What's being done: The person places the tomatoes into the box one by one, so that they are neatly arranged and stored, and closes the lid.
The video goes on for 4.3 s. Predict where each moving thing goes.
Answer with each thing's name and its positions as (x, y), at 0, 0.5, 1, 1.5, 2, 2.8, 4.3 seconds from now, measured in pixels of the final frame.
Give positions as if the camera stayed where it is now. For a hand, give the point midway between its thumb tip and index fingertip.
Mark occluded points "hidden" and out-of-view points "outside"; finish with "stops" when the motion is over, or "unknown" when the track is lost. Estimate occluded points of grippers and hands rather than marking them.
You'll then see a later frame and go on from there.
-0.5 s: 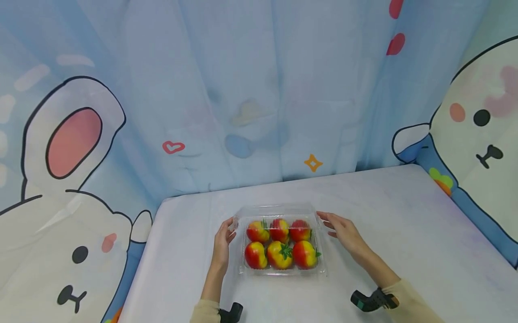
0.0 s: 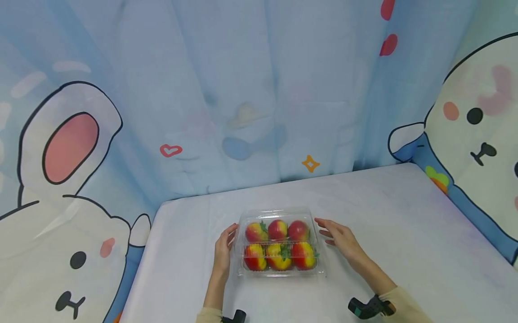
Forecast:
left hand: (248, 226) (251, 232) (254, 234) (256, 235) stops
right hand: (332, 218) (334, 225) (334, 237) (336, 247) stops

